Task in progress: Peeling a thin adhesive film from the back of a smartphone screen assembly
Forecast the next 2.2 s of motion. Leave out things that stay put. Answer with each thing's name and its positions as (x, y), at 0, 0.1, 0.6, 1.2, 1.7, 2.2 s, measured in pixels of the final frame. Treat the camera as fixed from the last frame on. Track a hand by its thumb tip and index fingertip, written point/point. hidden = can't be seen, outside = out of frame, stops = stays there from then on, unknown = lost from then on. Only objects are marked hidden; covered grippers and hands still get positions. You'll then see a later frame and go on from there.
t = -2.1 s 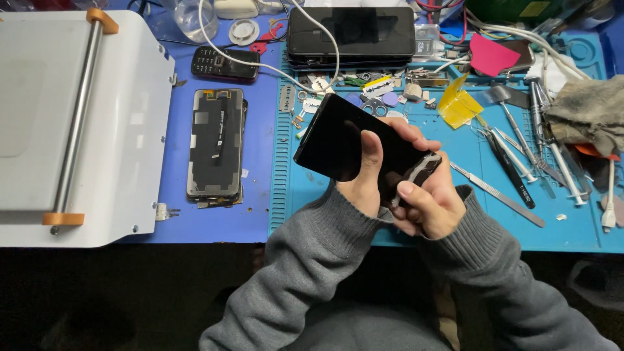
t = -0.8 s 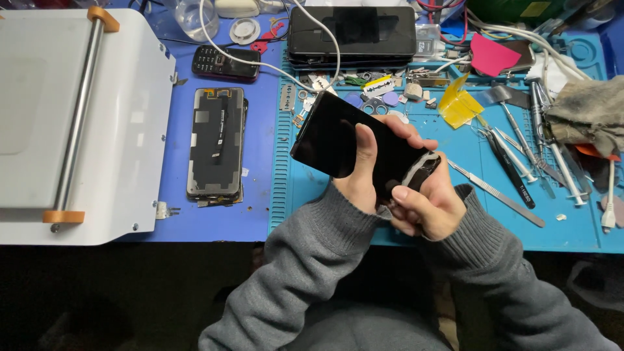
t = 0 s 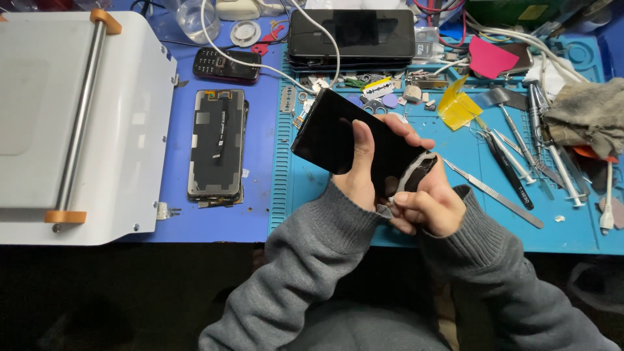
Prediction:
left hand: (357, 121)/(403, 132) (362, 124)/(406, 131) (361, 118)/(409, 130) (358, 117)/(405, 128) (379, 123)/(415, 134) (365, 126)/(400, 133)
right hand: (399, 198)/(414, 162) (405, 199)/(416, 159) (397, 200)/(411, 156) (387, 193)/(409, 150) (396, 191)/(409, 143) (401, 197)/(406, 146)

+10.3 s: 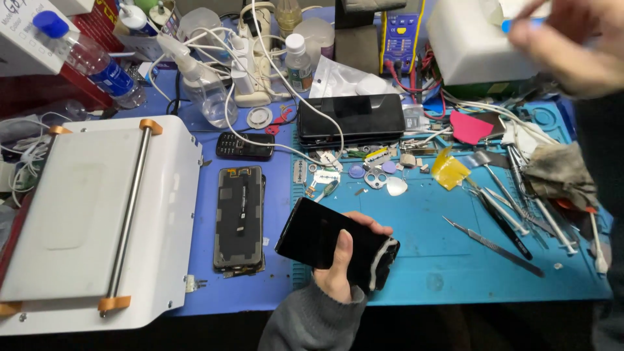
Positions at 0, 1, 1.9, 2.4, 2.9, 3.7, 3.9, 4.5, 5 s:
black smartphone screen assembly: (336, 244) (356, 212) (353, 222) (361, 226) (354, 220) stops
crumpled thin adhesive film: (381, 260) (398, 245) (399, 255) (397, 249) stops
left hand: (346, 231)/(371, 224) (326, 210)/(404, 206) (341, 217)/(400, 218) (378, 215)/(405, 214) (368, 206)/(395, 212) (382, 209)/(399, 213) (384, 211)/(399, 215) (382, 208)/(396, 212) (384, 206)/(394, 210)
right hand: (513, 88)/(515, 75) (430, 220)/(407, 231) (429, 242)/(392, 228) (414, 232)/(396, 223) (412, 230)/(399, 233) (421, 236)/(397, 225) (422, 231)/(403, 231) (419, 231)/(405, 235) (426, 236)/(399, 228)

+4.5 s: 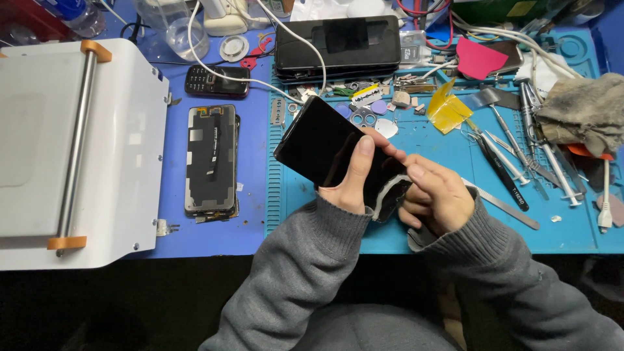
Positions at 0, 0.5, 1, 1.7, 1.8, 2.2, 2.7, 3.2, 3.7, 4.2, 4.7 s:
left hand: (367, 138)/(384, 144) (371, 138)/(383, 143) (381, 141)/(386, 141) (381, 140)/(386, 142) (380, 137)/(385, 141) (385, 138)/(388, 139) (386, 139)/(390, 138) (381, 138)/(384, 139) (367, 136)/(372, 136) (367, 139)/(374, 141) (351, 134)/(369, 143)
right hand: (410, 169)/(394, 174) (417, 173)/(388, 166) (407, 167)/(390, 167) (401, 176)/(385, 159) (402, 178)/(386, 159) (411, 174)/(389, 158) (405, 185)/(387, 161) (403, 182)/(388, 169) (409, 168)/(399, 187) (398, 170)/(391, 181) (404, 176)/(401, 205)

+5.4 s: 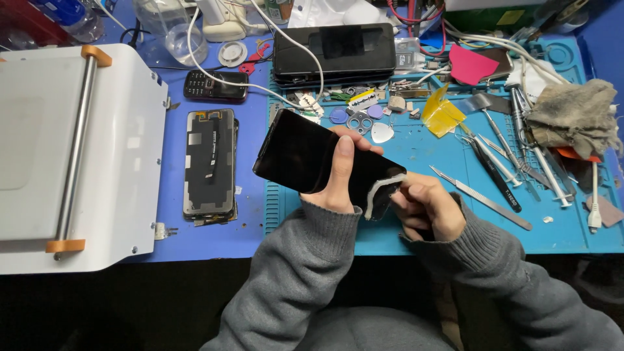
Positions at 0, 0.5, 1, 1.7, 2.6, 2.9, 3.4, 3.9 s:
black smartphone screen assembly: (328, 164) (332, 164) (329, 164) (329, 163) (353, 174) (359, 179) (348, 175) (345, 173)
crumpled thin adhesive film: (380, 190) (380, 198) (378, 196) (381, 190) (400, 182) (403, 183) (399, 177) (396, 175)
left hand: (352, 139)/(364, 144) (350, 141)/(366, 145) (344, 139)/(359, 142) (352, 139)/(357, 141) (413, 170)/(381, 140) (406, 161)/(380, 138) (397, 159)/(368, 140) (395, 153)/(367, 139)
right hand: (408, 184)/(399, 202) (402, 184)/(401, 207) (398, 180)/(396, 205) (400, 171)/(398, 197) (424, 156)/(383, 163) (416, 161)/(396, 164) (420, 164)/(381, 171) (410, 185)/(388, 187)

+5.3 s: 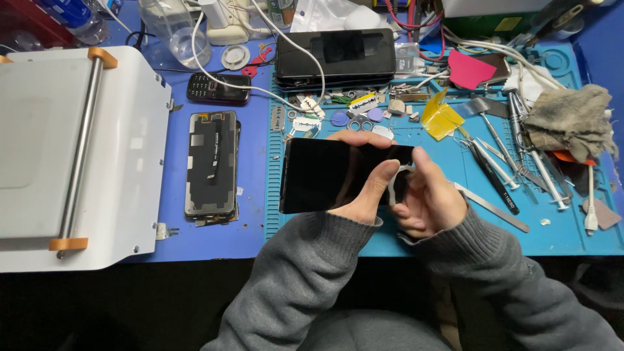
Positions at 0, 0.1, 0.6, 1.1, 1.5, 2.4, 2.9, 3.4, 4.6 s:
black smartphone screen assembly: (347, 176) (347, 175) (343, 175) (346, 174) (346, 170) (345, 169) (348, 166) (346, 166) (335, 164)
crumpled thin adhesive film: (396, 179) (394, 180) (393, 180) (387, 195) (389, 195) (388, 194) (391, 196) (389, 200) (386, 189)
left hand: (400, 161)/(366, 142) (398, 160)/(365, 141) (385, 153)/(359, 141) (390, 156)/(371, 144) (385, 148)/(374, 142) (385, 148)/(371, 142) (389, 145)/(377, 139) (382, 144)/(371, 140) (364, 140)/(361, 138)
right hand: (413, 159)/(383, 186) (407, 166)/(385, 192) (423, 171)/(383, 187) (391, 175)/(389, 177) (400, 184)/(393, 175) (403, 181)/(388, 174) (400, 188)/(395, 176) (395, 184)/(392, 175) (415, 174)/(386, 166)

